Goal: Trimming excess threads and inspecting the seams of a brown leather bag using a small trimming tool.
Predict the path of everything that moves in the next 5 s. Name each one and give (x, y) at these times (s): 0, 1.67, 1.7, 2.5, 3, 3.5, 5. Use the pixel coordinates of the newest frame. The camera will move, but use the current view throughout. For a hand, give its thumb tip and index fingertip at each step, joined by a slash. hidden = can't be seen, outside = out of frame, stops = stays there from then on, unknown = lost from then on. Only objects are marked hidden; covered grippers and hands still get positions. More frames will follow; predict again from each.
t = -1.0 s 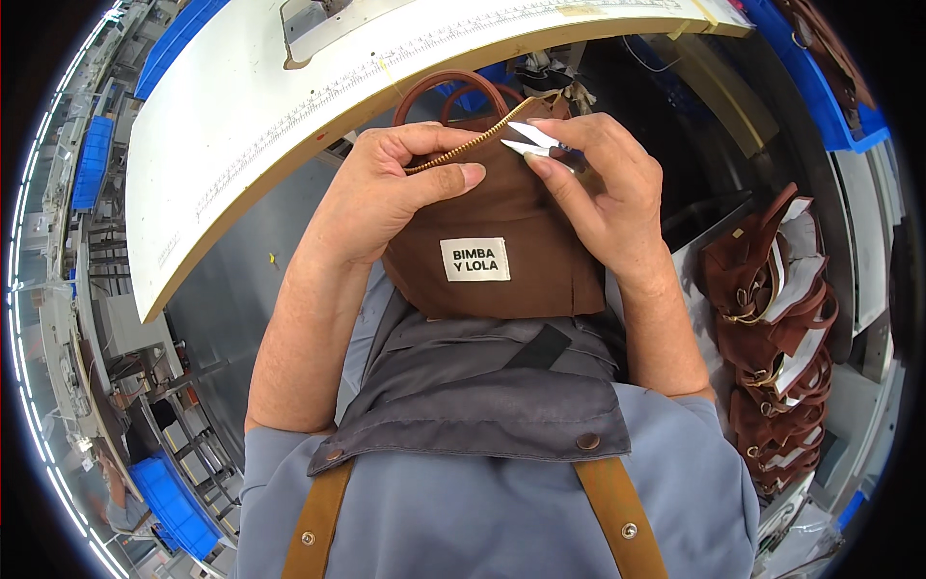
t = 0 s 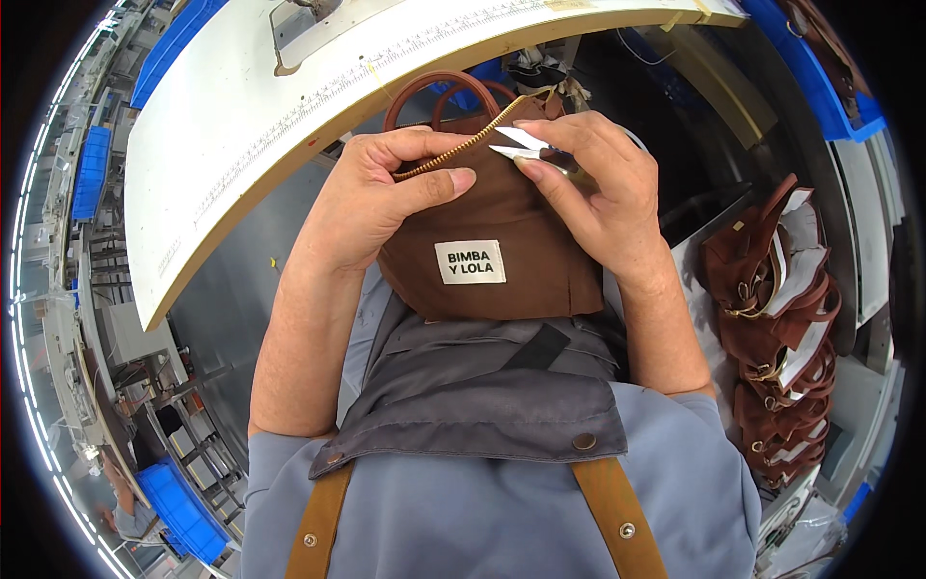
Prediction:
left hand: (470, 183)/(480, 150) (485, 163)/(478, 145) (485, 164)/(479, 146) (486, 168)/(478, 153) stops

